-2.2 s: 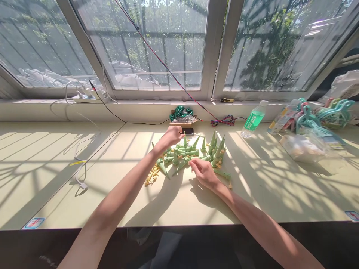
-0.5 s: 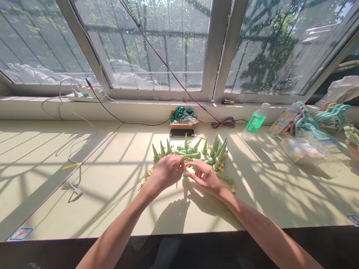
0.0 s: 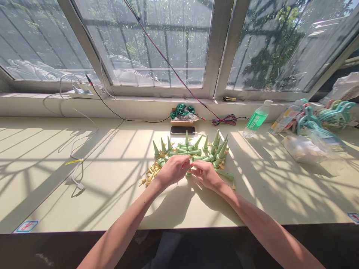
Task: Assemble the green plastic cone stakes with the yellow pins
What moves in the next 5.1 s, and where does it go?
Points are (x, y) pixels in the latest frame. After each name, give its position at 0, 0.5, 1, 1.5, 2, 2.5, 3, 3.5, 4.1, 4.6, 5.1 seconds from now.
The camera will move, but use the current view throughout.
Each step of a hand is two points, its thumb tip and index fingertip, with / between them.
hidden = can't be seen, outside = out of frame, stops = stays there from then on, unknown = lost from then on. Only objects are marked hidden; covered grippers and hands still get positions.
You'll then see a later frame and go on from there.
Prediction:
yellow plastic pin: hidden hidden hidden hidden hidden (159, 169) (184, 147) (195, 153) (199, 160) stops
left hand: (190, 163)/(183, 170) (191, 164)/(184, 170) (157, 171)/(157, 173) (158, 171)/(158, 175) (160, 172)/(159, 176) (159, 167)/(158, 171) (185, 147)/(185, 147) (194, 157)/(197, 154) (195, 161)/(199, 162) stops
right hand: (190, 170)/(187, 170) (191, 169)/(191, 163) (197, 160)/(195, 163) (197, 160)/(196, 165) (197, 160)/(195, 165) (197, 160)/(195, 165) (200, 158)/(197, 161) (198, 164)/(195, 162) (202, 159)/(200, 164) stops

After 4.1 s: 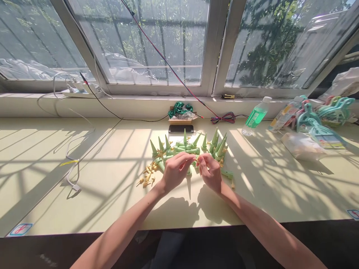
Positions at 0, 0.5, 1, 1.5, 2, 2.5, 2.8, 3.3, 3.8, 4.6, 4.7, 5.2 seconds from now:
green plastic cone stake: (188, 172) (188, 172) (188, 172) (188, 172) (188, 172) (188, 172) (188, 172) (185, 161) (187, 165) stops
left hand: (193, 160)/(197, 161) (192, 160)/(196, 160) (192, 162)/(197, 160) (192, 158)/(191, 157) (192, 161)/(182, 167) (191, 158)/(183, 165) (193, 160)/(188, 164) (193, 159)/(190, 161) (194, 163)/(189, 164) (192, 164)/(189, 165) stops

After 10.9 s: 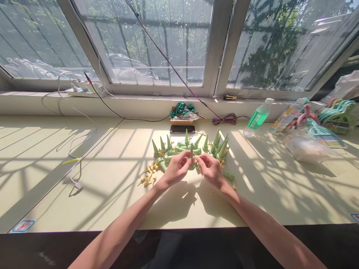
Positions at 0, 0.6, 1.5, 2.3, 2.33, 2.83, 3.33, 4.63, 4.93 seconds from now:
left hand: (197, 159)/(195, 160) (197, 160)/(196, 160) (194, 153)/(193, 158) (194, 156)/(194, 159) (194, 157)/(194, 159) (195, 161)/(198, 159) (193, 152)/(191, 152) (190, 151)/(189, 162) (192, 152)/(192, 169)

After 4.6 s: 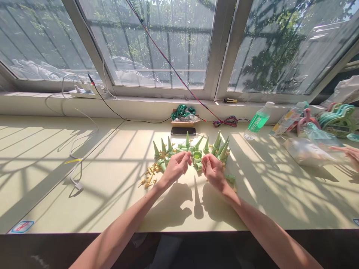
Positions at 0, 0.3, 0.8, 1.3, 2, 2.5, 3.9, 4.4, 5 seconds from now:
green plastic cone stake: (197, 157) (195, 161) (195, 157) (197, 159) (199, 166) (197, 159) (198, 157) (197, 162) (197, 159)
left hand: (191, 152)/(190, 164) (193, 154)/(193, 171) (199, 163)/(196, 165) (199, 167)/(199, 163) (200, 163)/(195, 170) (197, 165)/(198, 159) (195, 159)/(195, 157) (196, 156)/(194, 171) (198, 167)/(197, 158)

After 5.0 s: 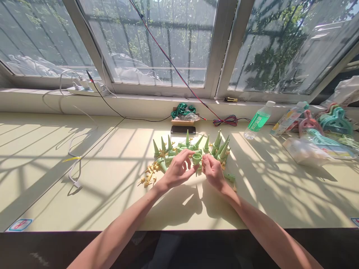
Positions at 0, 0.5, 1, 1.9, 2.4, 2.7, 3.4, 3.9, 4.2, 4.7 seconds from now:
green plastic cone stake: (197, 158) (196, 158) (195, 159) (197, 159) (197, 156) (197, 156) (196, 161) (198, 157) (199, 155) (199, 165)
left hand: (198, 166)/(197, 157) (195, 155)/(194, 162) (198, 158)/(195, 166) (195, 154)/(195, 169) (200, 165)/(196, 158) (199, 162)/(196, 156) (198, 156)/(196, 167) (199, 164)/(201, 156) (198, 157)/(195, 165) (201, 162)/(196, 167)

